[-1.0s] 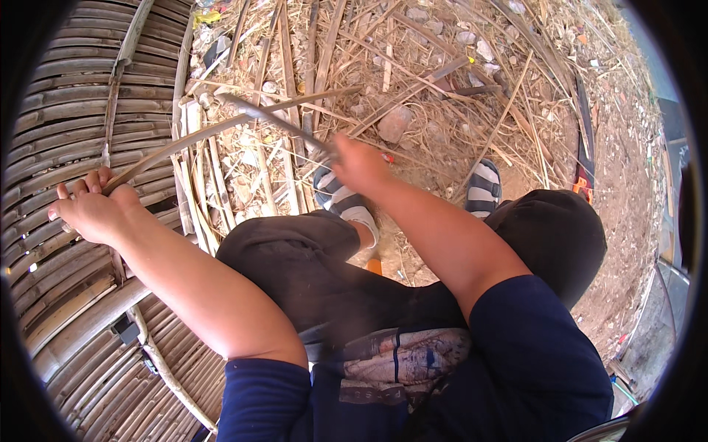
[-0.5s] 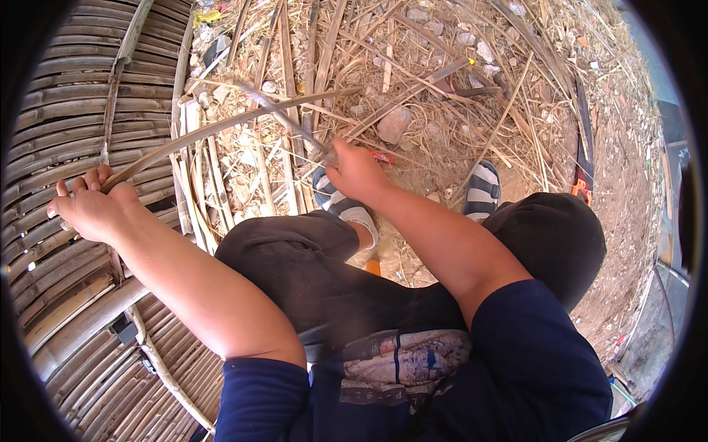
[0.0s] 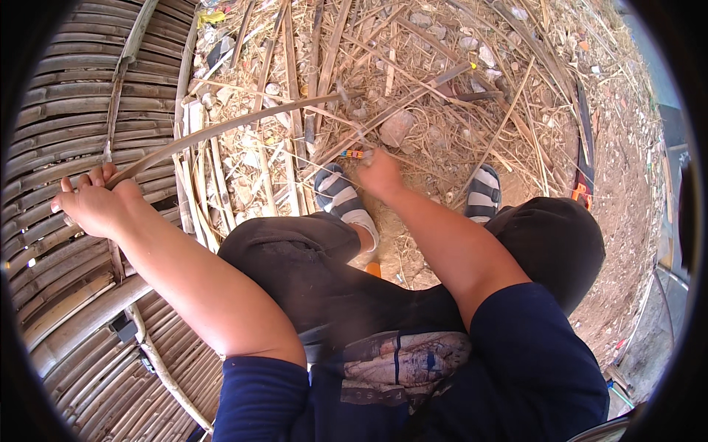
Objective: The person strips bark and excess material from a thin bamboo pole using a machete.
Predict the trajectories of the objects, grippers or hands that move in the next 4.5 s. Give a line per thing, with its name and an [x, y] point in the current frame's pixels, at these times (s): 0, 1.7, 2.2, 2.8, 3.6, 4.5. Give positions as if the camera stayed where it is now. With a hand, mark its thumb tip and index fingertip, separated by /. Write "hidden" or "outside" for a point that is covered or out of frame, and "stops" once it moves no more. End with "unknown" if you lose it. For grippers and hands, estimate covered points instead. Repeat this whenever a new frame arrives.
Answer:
thin bamboo strip: [199, 136] [197, 132] [206, 128] [206, 137] [179, 181] [183, 166]
metal machete: [355, 127] [356, 126] [376, 124] [376, 124] [351, 136] [364, 124]
left hand: [56, 204]/[70, 171] [54, 188]/[69, 155] [58, 186]/[73, 158] [67, 220]/[87, 171] [43, 345]/[39, 270] [47, 298]/[54, 235]
right hand: [359, 167]/[370, 158] [367, 164]/[378, 154] [383, 162]/[393, 153] [385, 162]/[393, 152] [372, 174]/[380, 164] [380, 168]/[389, 156]

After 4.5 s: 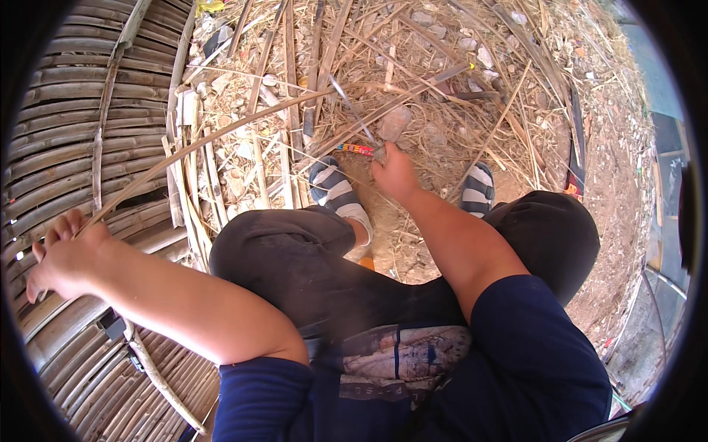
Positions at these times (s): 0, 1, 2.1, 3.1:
thin bamboo strip: [177, 156] [199, 150] [205, 146] [208, 145]
metal machete: [360, 119] [386, 130] [398, 147] [356, 143]
right hand: [374, 163]/[384, 151] [391, 186]/[403, 177] [411, 192]/[421, 183] [371, 192]/[382, 180]

